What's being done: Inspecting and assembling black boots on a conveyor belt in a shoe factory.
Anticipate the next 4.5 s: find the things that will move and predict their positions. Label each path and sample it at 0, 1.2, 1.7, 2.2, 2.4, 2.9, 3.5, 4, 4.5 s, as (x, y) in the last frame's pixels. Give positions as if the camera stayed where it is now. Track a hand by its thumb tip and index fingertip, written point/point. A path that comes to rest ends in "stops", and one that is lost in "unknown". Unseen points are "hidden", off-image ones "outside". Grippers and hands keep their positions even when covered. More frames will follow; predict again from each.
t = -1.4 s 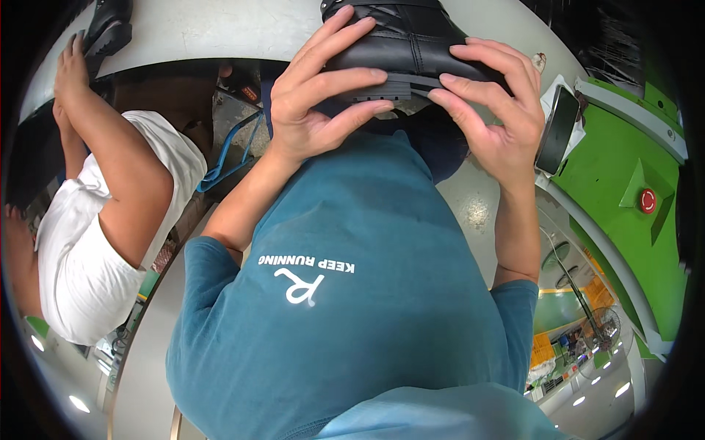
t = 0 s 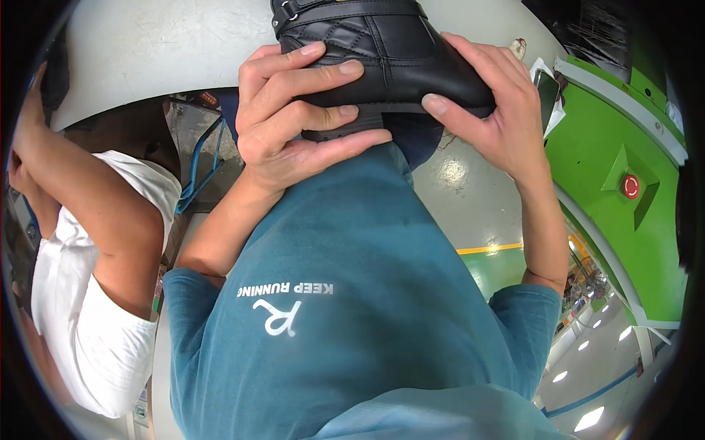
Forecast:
black quilted tall boot with buckles: (369, 55) (379, 27) outside outside (286, 6) (294, 5) (306, 7) outside (618, 35)
left hand: (373, 138)/(338, 116) (352, 140)/(306, 116) (446, 120)/(482, 53) (223, 123)/(138, 26) (241, 106)/(199, 42) (310, 71)/outside (308, 57)/outside (318, 118)/(273, 49) unknown
right hand: (428, 104)/(447, 39) (559, 53)/(490, 35) (555, 77)/(516, 32) (557, 74)/(524, 25) (479, 78)/(496, 14) (332, 45)/outside (332, 44)/outside (367, 70)/outside (526, 44)/(559, 21)

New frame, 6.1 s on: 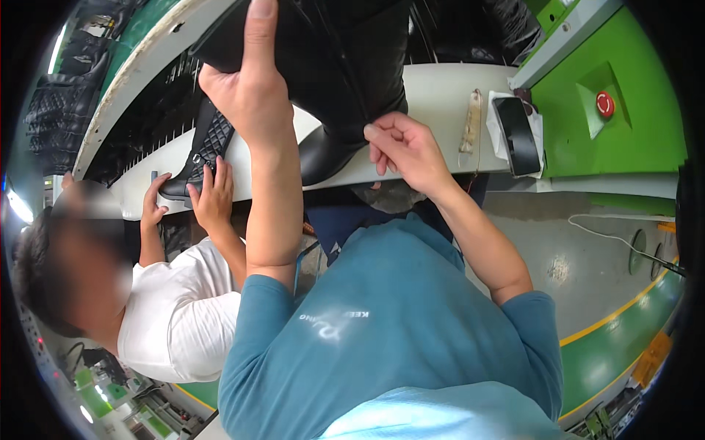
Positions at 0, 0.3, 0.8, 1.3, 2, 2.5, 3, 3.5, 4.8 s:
black quilted tall boot with buckles: (342, 71) (336, 73) (360, 73) (258, 206) (58, 158) outside (141, 20) stops
black tall boot: hidden hidden hidden (289, 52) (289, 52) (289, 52) (289, 52) (299, 57) (334, 132)
left hand: outside (308, 81)/(302, 74) (302, 79)/(321, 79) (319, 186)/(305, 174) (87, 140)/(80, 120) (137, 3)/(111, 14) (202, 28)/(201, 24) (289, 50)/(266, 66) (232, 72)/(291, 34)
right hand: (368, 129)/(368, 139) (364, 134)/(365, 135) (363, 165)/(381, 112) (354, 223)/(340, 150) (394, 135)/(400, 107) (394, 135)/(395, 116) (396, 135)/(395, 121) (391, 138)/(390, 128) (386, 103)/(374, 101)

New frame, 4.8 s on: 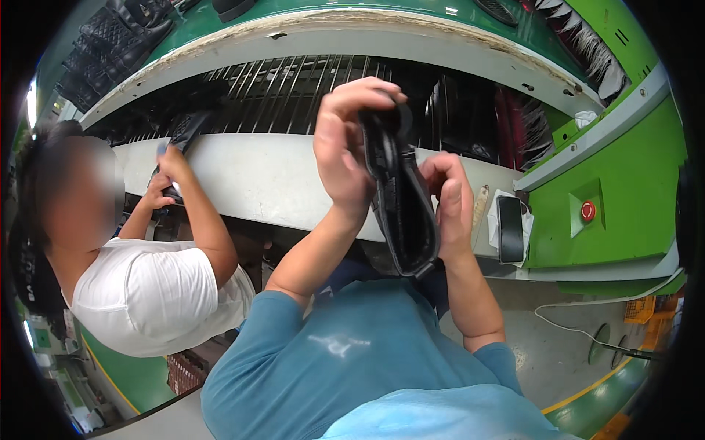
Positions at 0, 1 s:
black tall boot: (399, 192) (429, 217)
left hand: (348, 110)/(394, 101) (392, 117)/(383, 144)
right hand: (446, 184)/(423, 176) (420, 180)/(412, 186)

